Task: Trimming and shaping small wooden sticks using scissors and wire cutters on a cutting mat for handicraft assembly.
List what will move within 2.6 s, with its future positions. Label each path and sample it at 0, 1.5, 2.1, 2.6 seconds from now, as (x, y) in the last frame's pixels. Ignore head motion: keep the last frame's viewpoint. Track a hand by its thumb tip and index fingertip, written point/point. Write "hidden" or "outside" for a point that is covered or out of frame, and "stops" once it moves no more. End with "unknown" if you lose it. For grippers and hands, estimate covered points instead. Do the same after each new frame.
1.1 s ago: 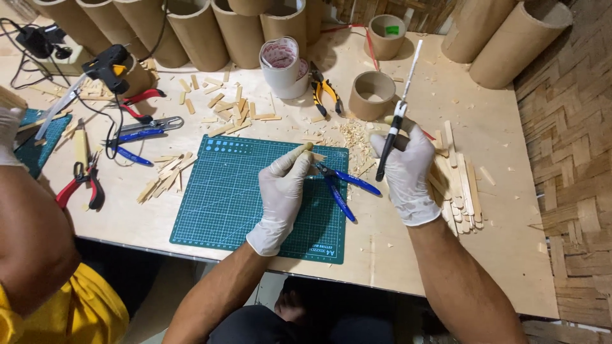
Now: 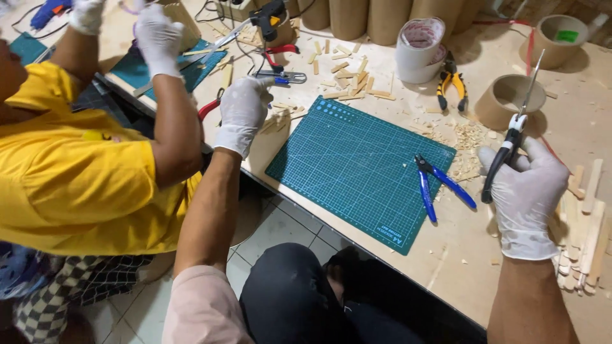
black and white scissors: (516, 129) (521, 130) (463, 146) (419, 190)
short wooden stick piece: hidden (361, 78) (373, 104) (382, 146)
left hand: (265, 95)/(273, 80) (359, 73)/(356, 69) (372, 103)/(367, 96) (380, 144)/(380, 140)
right hand: (484, 150)/(500, 156) (485, 147)/(505, 136) (435, 162)/(446, 148) (405, 217)/(399, 193)

